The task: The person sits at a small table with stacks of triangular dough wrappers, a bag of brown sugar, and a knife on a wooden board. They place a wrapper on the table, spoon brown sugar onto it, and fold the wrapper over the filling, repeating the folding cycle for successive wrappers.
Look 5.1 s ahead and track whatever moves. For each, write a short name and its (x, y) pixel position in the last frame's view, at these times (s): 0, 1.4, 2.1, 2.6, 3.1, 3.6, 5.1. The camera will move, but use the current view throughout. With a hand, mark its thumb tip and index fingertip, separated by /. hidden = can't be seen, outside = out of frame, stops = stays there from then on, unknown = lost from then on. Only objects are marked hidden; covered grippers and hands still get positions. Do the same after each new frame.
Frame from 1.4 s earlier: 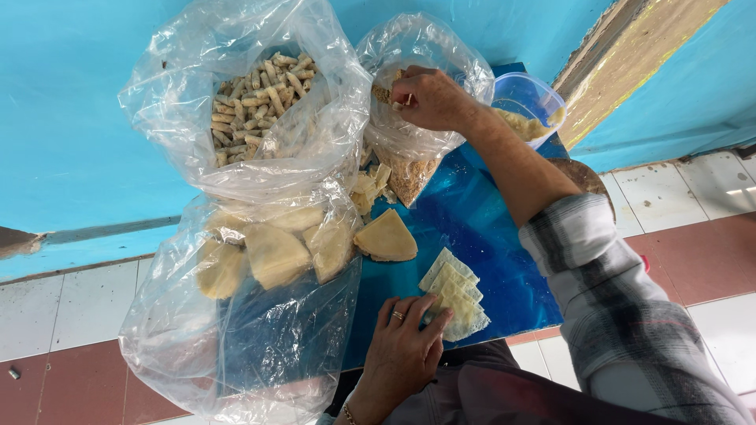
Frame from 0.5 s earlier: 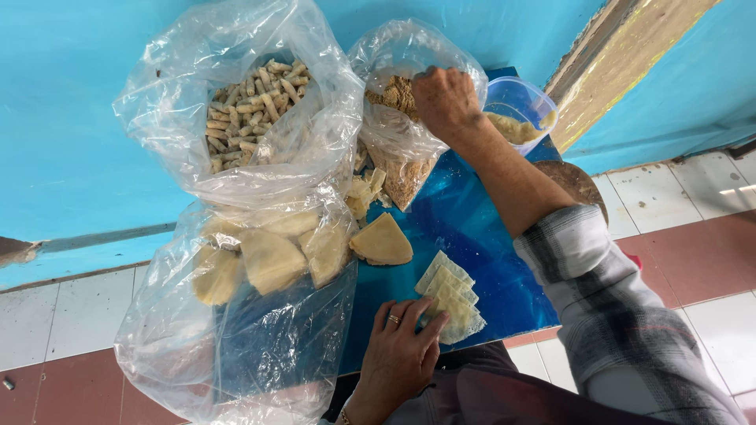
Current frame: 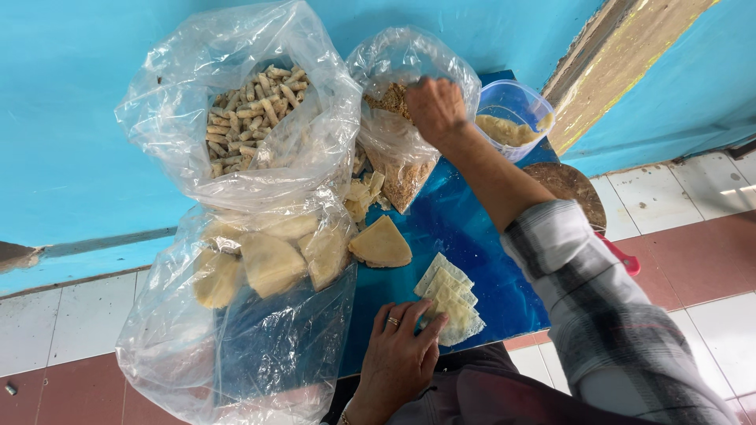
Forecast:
small pale plastic spoon: hidden (410, 109) (430, 119) (469, 187) (486, 316) (481, 323) (435, 132)
left hand: (434, 340)/(442, 317) (436, 345)/(445, 320) (437, 344)/(445, 320) (434, 341)/(443, 321) (462, 346)/(445, 311) (468, 335)/(456, 292) (433, 347)/(426, 340)
right hand: (427, 104)/(426, 104) (422, 100)/(413, 98) (448, 113)/(439, 113) (500, 188)/(486, 186) (519, 318)/(505, 311) (517, 335)/(503, 326) (452, 138)/(448, 137)

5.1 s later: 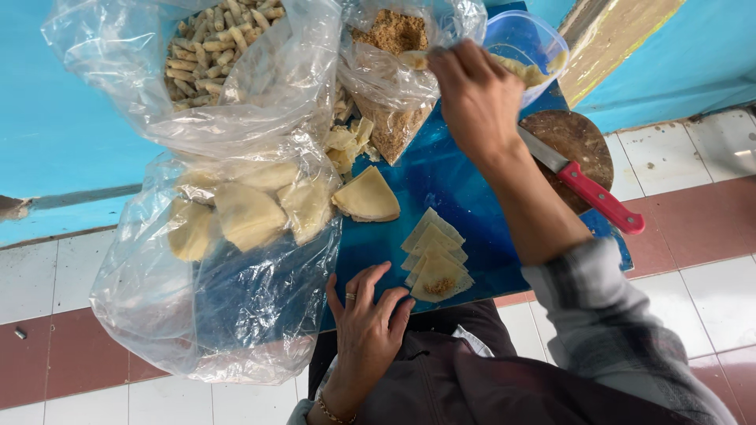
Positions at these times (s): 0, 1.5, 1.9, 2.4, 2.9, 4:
thin triangular dough wrapper: (439, 277) (441, 272) (437, 268) (437, 260) stops
left hand: (412, 304)/(404, 297) (440, 295)/(432, 277) (436, 294)/(440, 282) (435, 274)/(430, 270) (433, 272)/(426, 268) (429, 276)/(425, 269)
right hand: (442, 66)/(436, 64) (458, 291)/(464, 275) (455, 299)/(451, 272) (445, 280)/(448, 270) (446, 279)/(444, 270) (442, 272)/(442, 262)

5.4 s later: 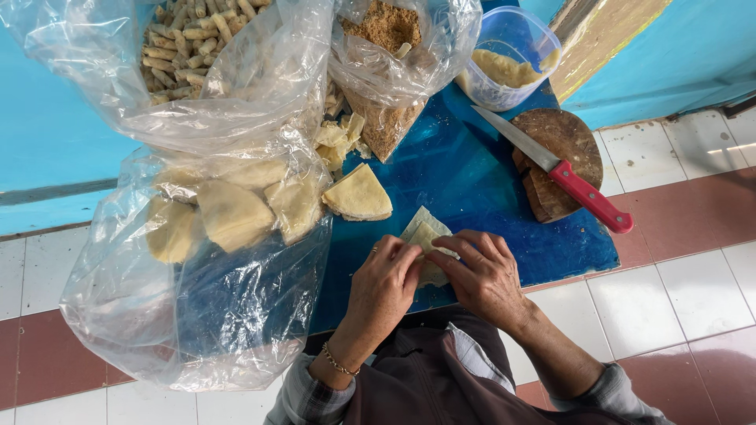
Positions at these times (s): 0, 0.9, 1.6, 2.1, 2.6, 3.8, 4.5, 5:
small pale plastic spoon: (403, 51) (403, 51) (403, 51) (403, 51) hidden (387, 38) (401, 39) (413, 41)
left hand: (421, 264)/(417, 252) (418, 249)/(410, 241) (416, 242)/(410, 240) (405, 259)/(403, 261) (393, 289)/(389, 280) (403, 286)/(393, 274) (403, 294)/(394, 282) (405, 294)/(394, 284)
right hand: (445, 268)/(430, 253) (435, 252)/(430, 233) (445, 289)/(439, 268) (420, 275)/(418, 254) unknown

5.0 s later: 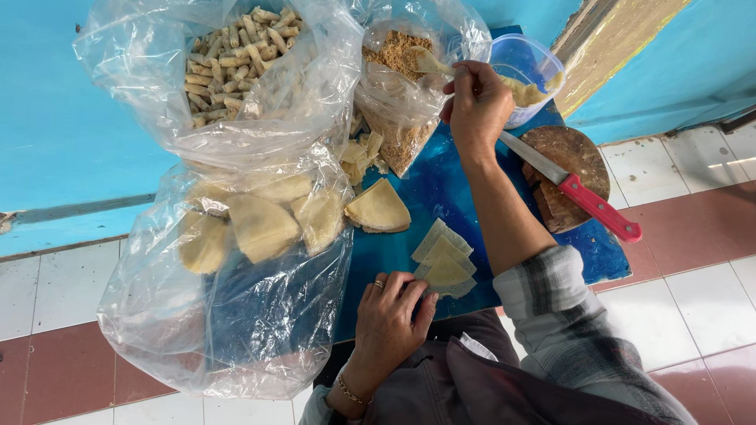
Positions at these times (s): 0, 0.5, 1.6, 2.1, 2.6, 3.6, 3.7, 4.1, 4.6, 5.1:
small pale plastic spoon: (438, 67) (472, 219) (469, 277) (468, 279) (468, 278) (424, 80) stops
left hand: (435, 295)/(424, 287) (436, 282)/(430, 269) (460, 294)/(449, 244) (460, 291)/(451, 243) (454, 293)/(448, 250) (419, 295)/(411, 288) (419, 294)/(411, 288) (439, 287)/(431, 282) (457, 284)/(451, 266) (449, 288)/(454, 275)
right hand: (463, 67)/(453, 67) (522, 218)/(508, 217) (524, 286)/(515, 279) (525, 287)/(518, 281) (525, 285)/(517, 283) (432, 130)/(431, 102) (457, 178)/(460, 163) (480, 285)/(484, 275) (477, 284)/(478, 272) (470, 294)/(467, 273)

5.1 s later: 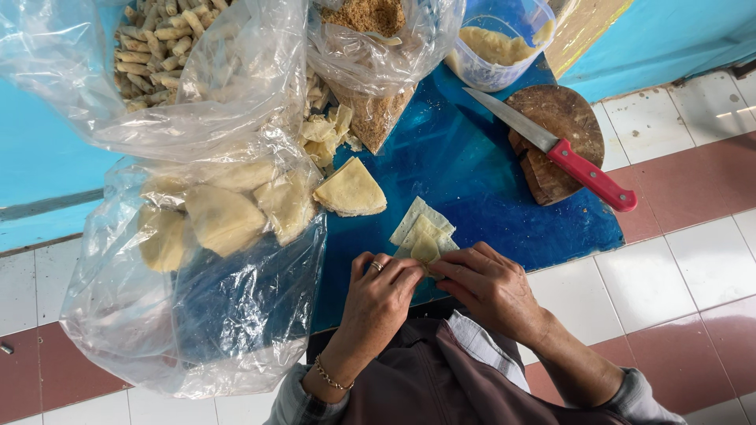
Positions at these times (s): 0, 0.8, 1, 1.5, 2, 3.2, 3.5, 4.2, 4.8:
left hand: (418, 281)/(422, 269) (420, 262)/(414, 256) (420, 268)/(415, 260) (414, 259)/(410, 254) (418, 263)/(414, 255) (416, 260)/(413, 261) (412, 263)/(412, 262) (409, 268)/(409, 256) (422, 270)/(417, 264)
right hand: (439, 288)/(434, 266) (435, 274)/(431, 262) (432, 273)/(428, 261) (430, 268)/(428, 259) (429, 261)/(426, 250) (455, 293)/(426, 269) (453, 289)/(429, 266) (431, 268)/(430, 255) (430, 265)/(429, 256)

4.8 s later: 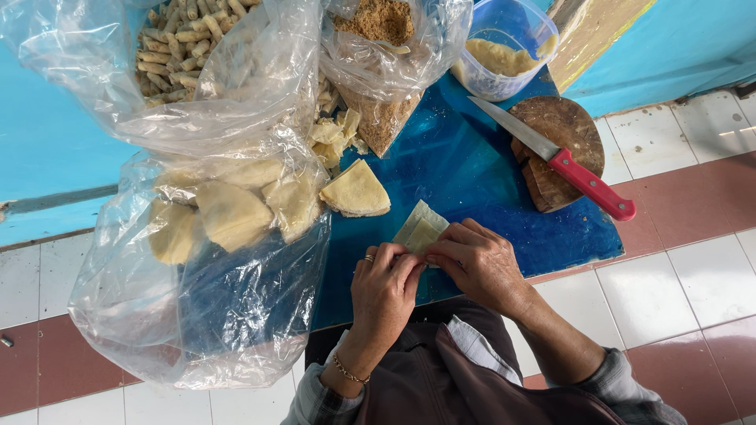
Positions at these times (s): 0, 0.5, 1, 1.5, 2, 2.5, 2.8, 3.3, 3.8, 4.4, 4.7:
left hand: (424, 266)/(419, 260) (423, 272)/(425, 264) (418, 267)/(414, 261) (420, 257)/(414, 254) (422, 259)/(416, 252) (417, 253)/(412, 249) (423, 256)/(418, 253) (423, 255)/(419, 247) (420, 252)/(419, 243) (418, 281)/(420, 268) (414, 285)/(413, 275)
right hand: (432, 262)/(431, 253) (433, 260)/(434, 251) (430, 257)/(433, 251) (431, 267)/(433, 252) (434, 260)/(431, 249) (437, 287)/(429, 271) (439, 284)/(437, 269) (437, 264)/(437, 250) (436, 258)/(433, 243) (437, 259)/(423, 242) (416, 265)/(412, 224)

